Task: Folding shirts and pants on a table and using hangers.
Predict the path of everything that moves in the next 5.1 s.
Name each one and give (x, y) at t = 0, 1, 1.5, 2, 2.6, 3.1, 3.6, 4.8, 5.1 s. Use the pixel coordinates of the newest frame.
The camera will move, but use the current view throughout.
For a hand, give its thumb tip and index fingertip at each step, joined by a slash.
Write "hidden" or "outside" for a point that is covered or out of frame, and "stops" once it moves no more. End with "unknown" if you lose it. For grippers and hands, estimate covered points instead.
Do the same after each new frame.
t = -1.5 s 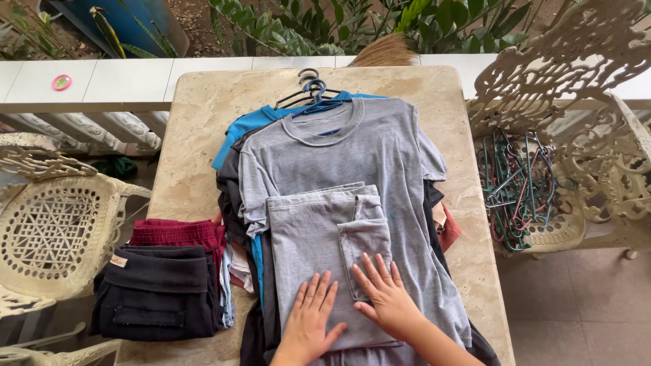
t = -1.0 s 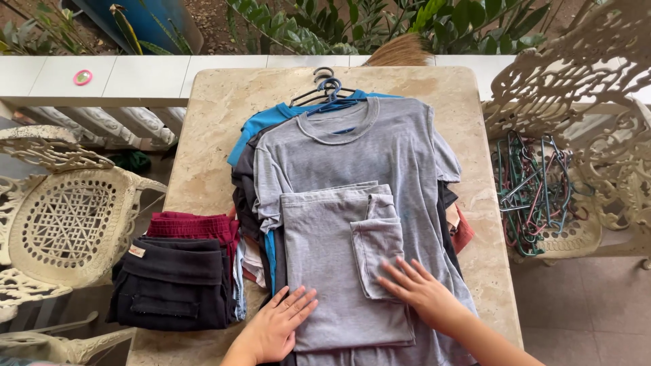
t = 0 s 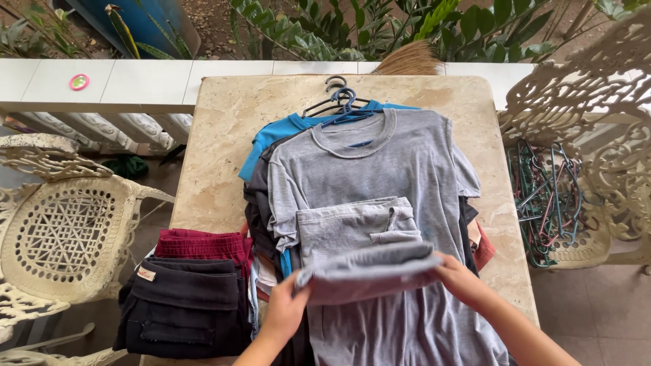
folded light gray shirt: (361, 259) (358, 235) (372, 266) (375, 290) (373, 287) (376, 300) (371, 293) (222, 329) (146, 314)
left hand: (310, 286)/(316, 273) (301, 245)/(297, 244) (318, 290)/(311, 286) (327, 271)/(313, 275) (316, 264)/(302, 266) (303, 303)/(296, 306) (303, 312)/(297, 311) (153, 332)/(195, 340) (24, 299)/(88, 274)
right hand: (424, 266)/(413, 265) (424, 234)/(424, 240) (438, 285)/(449, 294) (429, 279)/(437, 275) (423, 268)/(444, 269) (425, 294)/(415, 291) (415, 293)/(406, 296) (234, 357)/(244, 304) (185, 349)/(194, 300)

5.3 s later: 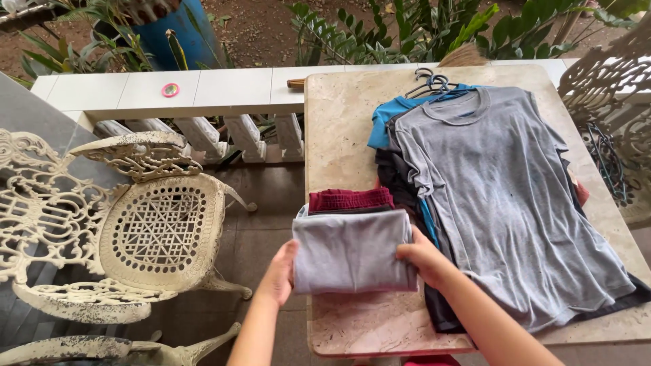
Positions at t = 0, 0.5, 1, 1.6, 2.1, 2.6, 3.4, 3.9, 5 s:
gray crew-neck T-shirt: (498, 203) (498, 203) (498, 203) (498, 203) (498, 203) (503, 204) (491, 225) (500, 221) (482, 229)
blue plastic hanger: (446, 95) (446, 95) (446, 95) (446, 95) (446, 95) (446, 95) (446, 95) (446, 95) (468, 146)
left hand: (278, 239)/(304, 237) (299, 240)/(298, 249) (365, 272)/(349, 231) (374, 263)/(359, 228) (465, 239)/(459, 221) (461, 220)/(439, 208) (449, 249)/(435, 252) (470, 190)/(458, 187) (423, 171)/(421, 171)
right hand: (398, 251)/(392, 231) (399, 227)/(400, 233) (367, 258)/(372, 226) (374, 257)/(379, 227) (488, 244)/(489, 231) (564, 201)/(574, 191) (575, 243)/(579, 242) (532, 193)/(536, 189) (505, 124)/(507, 137)

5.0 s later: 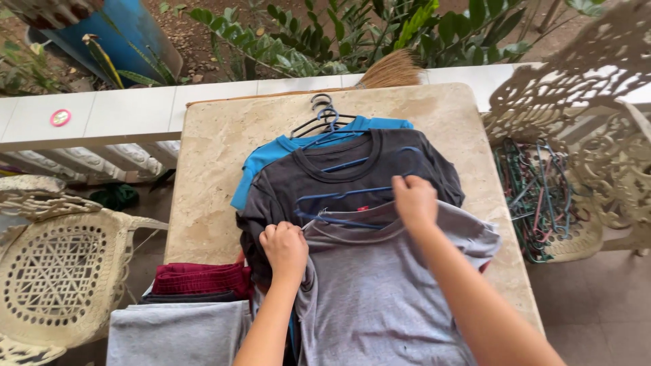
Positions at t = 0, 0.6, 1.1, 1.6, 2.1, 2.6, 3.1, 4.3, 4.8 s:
gray crew-neck T-shirt: (381, 295) (371, 305) (371, 305) (371, 305) (371, 305) (371, 305) (375, 322) (378, 282) (378, 284)
blue plastic hanger: (351, 203) (308, 218) (333, 224) (371, 174) (475, 233) (540, 194) stops
left hand: (300, 232)/(298, 231) (334, 228)/(344, 230) (340, 251)/(350, 255) (415, 298)/(423, 280) (462, 290)/(458, 290) (567, 264)/(560, 259) (462, 287)/(461, 275) (316, 273)/(298, 266) (277, 256)/(290, 254)
right hand: (396, 175)/(404, 189) (361, 198)/(351, 203) (434, 257)/(434, 246) (427, 290)/(416, 288) (533, 312)/(522, 314) (606, 242)/(591, 246) (504, 299)/(483, 278) (450, 264)/(471, 256) (451, 260)/(433, 269)

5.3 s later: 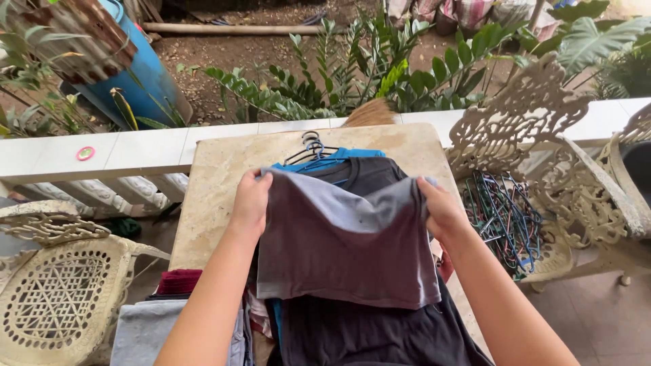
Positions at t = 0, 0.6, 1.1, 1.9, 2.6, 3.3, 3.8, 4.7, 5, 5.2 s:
gray crew-neck T-shirt: (346, 236) (344, 241) (354, 276) (359, 302) (360, 291) (354, 290) (356, 290) (358, 287) (361, 296) (355, 289)
left hand: (272, 174)/(274, 168) (262, 286)/(258, 283) (261, 337)/(262, 334) (318, 248)/(324, 234) (295, 230)/(291, 225) (305, 242)/(300, 240) (300, 249)/(293, 243) (294, 354)/(277, 359) outside (289, 327)/(278, 332)
right hand: (420, 180)/(410, 182) (442, 252)/(434, 259) (454, 299)/(451, 308) (424, 230)/(422, 222) (405, 222)/(406, 216) (390, 234)/(391, 231) (410, 253)/(414, 240) (448, 319)/(464, 320) (451, 317)/(462, 325) (425, 295)/(443, 274)

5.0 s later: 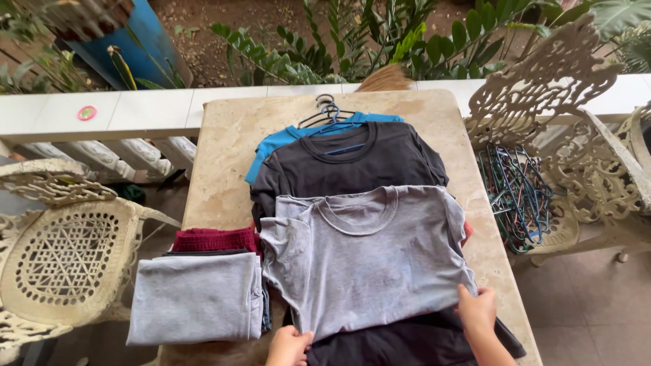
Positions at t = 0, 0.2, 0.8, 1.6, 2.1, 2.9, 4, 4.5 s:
gray crew-neck T-shirt: (371, 261) (370, 252) (352, 216) (368, 227) (367, 185) (353, 245) (363, 240) (357, 240)
left hand: (308, 328)/(298, 338) (305, 285)/(295, 289) (353, 270)/(341, 240) (312, 188)/(311, 177) (330, 260)/(331, 254) (362, 295)/(357, 278) (384, 221)/(377, 215) (335, 216)/(362, 223)
right hand: (460, 283)/(470, 290) (440, 258)/(459, 238) (384, 210)/(385, 202) (421, 182)/(420, 177) (421, 235)/(420, 226) (412, 257)/(415, 255) (441, 233)/(436, 231) (362, 251)/(358, 226)

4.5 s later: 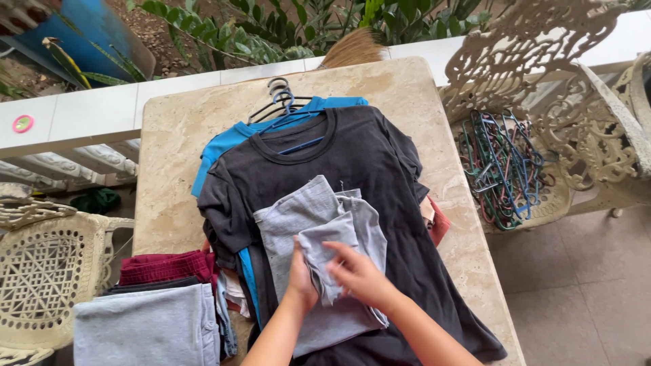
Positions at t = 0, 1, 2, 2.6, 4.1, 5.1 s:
gray crew-neck T-shirt: (323, 262) (319, 259) (322, 261) (320, 261) (334, 240) (307, 259)
left hand: (295, 238)/(328, 240) (340, 228)/(335, 229) (348, 232)/(348, 234) (356, 240)/(350, 226) (413, 200)/(412, 189) (299, 275)/(297, 272)
right hand: (325, 280)/(322, 248) (368, 237)/(368, 227) (374, 214)/(374, 199) (393, 214)/(391, 209) (415, 235)/(417, 237) (336, 277)/(347, 275)

